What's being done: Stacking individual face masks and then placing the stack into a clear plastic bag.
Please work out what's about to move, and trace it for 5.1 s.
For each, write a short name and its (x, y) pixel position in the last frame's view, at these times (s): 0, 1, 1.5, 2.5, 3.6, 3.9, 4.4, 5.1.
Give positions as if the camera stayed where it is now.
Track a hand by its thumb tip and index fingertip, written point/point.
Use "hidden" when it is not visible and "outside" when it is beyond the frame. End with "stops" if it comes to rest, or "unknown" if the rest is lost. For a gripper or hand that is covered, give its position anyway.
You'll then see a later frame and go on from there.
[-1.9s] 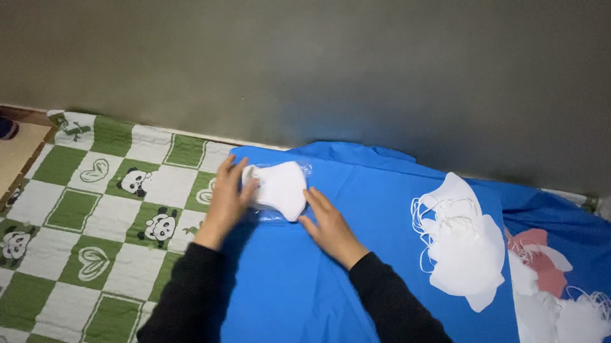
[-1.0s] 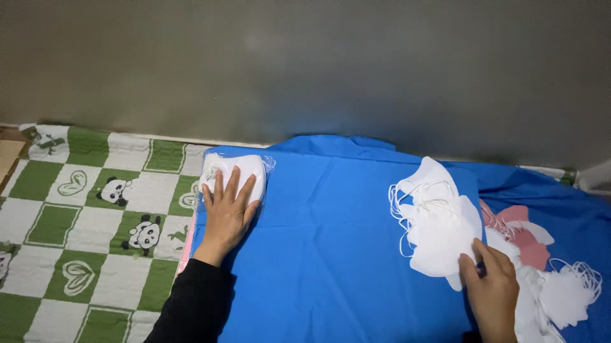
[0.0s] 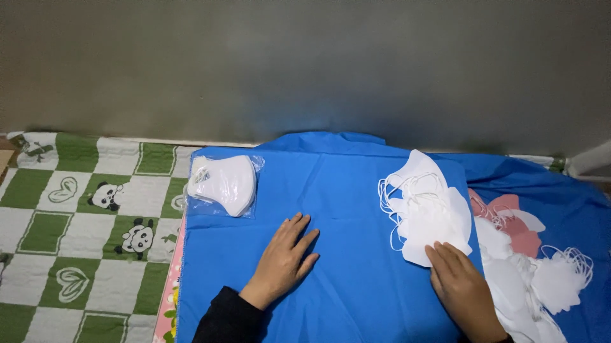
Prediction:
white face mask: (434, 237) (417, 259) (436, 252) (439, 230) hidden hidden hidden hidden
white face mask: (417, 170) (417, 170) (417, 170) (435, 176) hidden hidden hidden hidden
thick stack of white masks: hidden hidden hidden hidden (506, 288) (506, 288) (503, 285) (572, 297)
left hand: (319, 255)/(317, 230) (358, 297)/(352, 232) (360, 246)/(362, 231) (426, 179)/(427, 166) (371, 246)/(376, 212) (332, 277)/(335, 246) (328, 274)/(331, 249) (337, 281)/(335, 245)
right hand: (433, 273)/(429, 248) (440, 288)/(438, 269) (463, 262)/(467, 249) (430, 273)/(434, 246) (517, 292)/(531, 289) (511, 287)/(531, 280) (498, 282)/(524, 270) (586, 301)/outside

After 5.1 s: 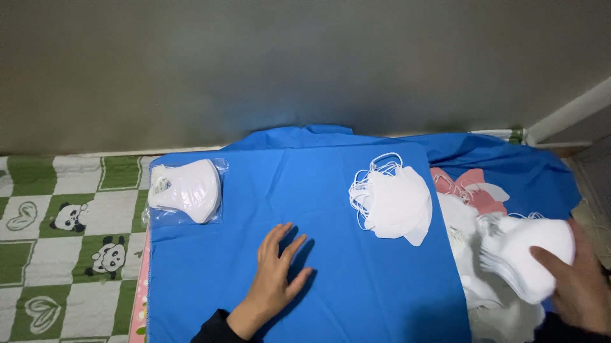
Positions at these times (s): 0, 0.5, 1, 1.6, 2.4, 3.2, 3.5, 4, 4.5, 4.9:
thick stack of white masks: (525, 255) (371, 260) (346, 276) (397, 208) (389, 209) stops
left hand: (311, 271)/(305, 237) (376, 293)/(377, 261) (338, 277)/(344, 265) (316, 239)/(317, 215) (302, 247)/(306, 232) stops
right hand: (537, 257)/(570, 223) (380, 262)/(392, 204) (398, 249)/(388, 224) (417, 220)/(437, 194) (418, 220)/(436, 194) (418, 218)/(434, 190) (419, 219)/(434, 187) (419, 219)/(436, 184) (419, 218)/(435, 185) (423, 218)/(433, 191)

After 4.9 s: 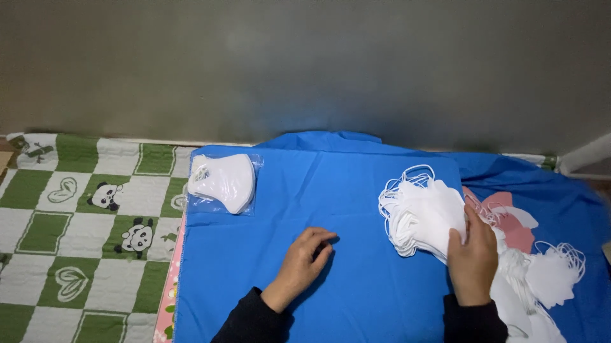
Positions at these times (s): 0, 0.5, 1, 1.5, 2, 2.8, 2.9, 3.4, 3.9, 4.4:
white face mask: (439, 216) (361, 251) (339, 241) (341, 246) (341, 246) (341, 246) (341, 246) hidden hidden hidden
white face mask: hidden hidden hidden (443, 218) (442, 220) (446, 225) (436, 229) (348, 243) (337, 237) (339, 231)
left hand: (330, 251)/(336, 238) (333, 253)/(328, 215) (297, 238)/(300, 231) (305, 232)/(300, 219) (303, 234)/(302, 221) (307, 233)/(304, 222) (316, 240)/(313, 221) (305, 237)/(309, 224) (301, 238)/(305, 228) (308, 240)/(305, 224)
right hand: (455, 235)/(468, 209) (392, 259)/(391, 242) (369, 252)/(355, 229) (457, 238)/(477, 222) (447, 236)/(470, 217) (470, 242)/(477, 236) (459, 255)/(461, 254) (372, 256)/(382, 224) (362, 253)/(361, 231) (452, 236)/(478, 214)

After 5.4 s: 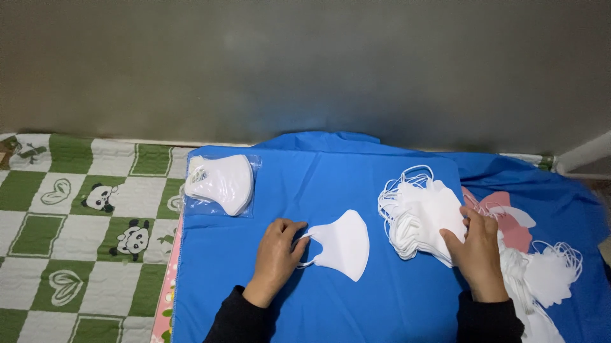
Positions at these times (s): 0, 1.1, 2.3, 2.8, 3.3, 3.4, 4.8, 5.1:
white face mask: (440, 219) (352, 251) (339, 243) stops
white face mask: hidden hidden hidden (441, 220) (441, 220) (439, 219) (457, 243) (373, 256)
left hand: (307, 240)/(304, 224) (327, 256)/(329, 233) (308, 243)/(306, 225) (313, 240)/(305, 223) (311, 240)/(304, 224) (310, 240)/(305, 224) (323, 248)/(315, 219) (329, 293)/(331, 222)
right hand: (443, 234)/(463, 211) (378, 261)/(385, 231) (366, 257)/(364, 235) (444, 234)/(473, 211) (442, 232)/(468, 208) (441, 232)/(465, 208) (483, 256)/(488, 243) (400, 265)/(413, 233)

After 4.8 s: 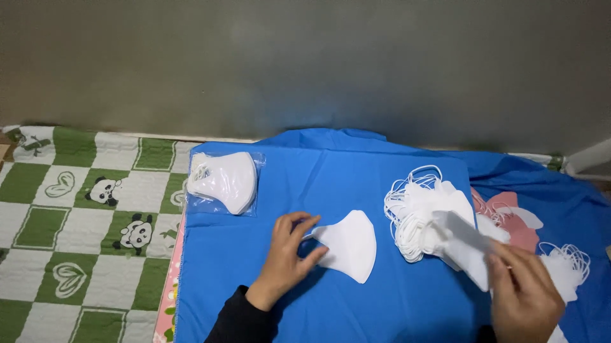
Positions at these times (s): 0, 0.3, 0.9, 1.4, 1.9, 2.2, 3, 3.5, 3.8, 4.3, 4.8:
white face mask: (465, 247) (378, 258) (345, 244) (346, 244) (351, 241) (351, 241) (351, 241) (351, 241) (351, 241) (351, 241) hidden
white face mask: hidden hidden hidden hidden (449, 223) (449, 223) (450, 224) (453, 227) (456, 232) (369, 253) (347, 244)
left hand: (328, 248)/(321, 219) (335, 295)/(337, 223) (310, 245)/(313, 230) (309, 239)/(312, 228) (317, 247)/(313, 224) (317, 247)/(313, 224) (317, 249)/(313, 225) (319, 250)/(314, 225) (322, 247)/(317, 223) (327, 259)/(332, 230) (310, 242)/(313, 228)
right hand: (491, 261)/(496, 248) (406, 267)/(419, 236) (366, 257)/(371, 231) (364, 256)/(374, 230) (454, 239)/(483, 218) (446, 235)/(476, 212) (467, 233)/(478, 206) (470, 233)/(481, 216) (484, 243)/(495, 239) (399, 259)/(407, 230) (375, 251)/(370, 229)

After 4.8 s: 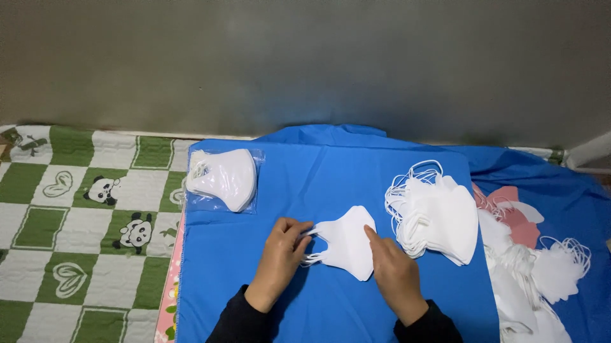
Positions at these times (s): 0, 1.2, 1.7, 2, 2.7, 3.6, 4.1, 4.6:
white face mask: hidden (448, 218) (448, 218) (450, 218) (410, 243) (347, 243) stops
left hand: (309, 240)/(311, 226) (313, 243)/(308, 224) (313, 244)/(308, 224) (312, 244)/(308, 223) (330, 255)/(324, 212) (305, 247)/(309, 226) (315, 247)/(308, 221) (313, 247)/(308, 222)
right hand: (374, 248)/(369, 225) (450, 232)/(478, 205) (450, 232)/(476, 211) (464, 228)/(482, 211) (439, 260)/(448, 236) (371, 255)/(367, 229) (420, 244)/(422, 228) (445, 233)/(476, 209)

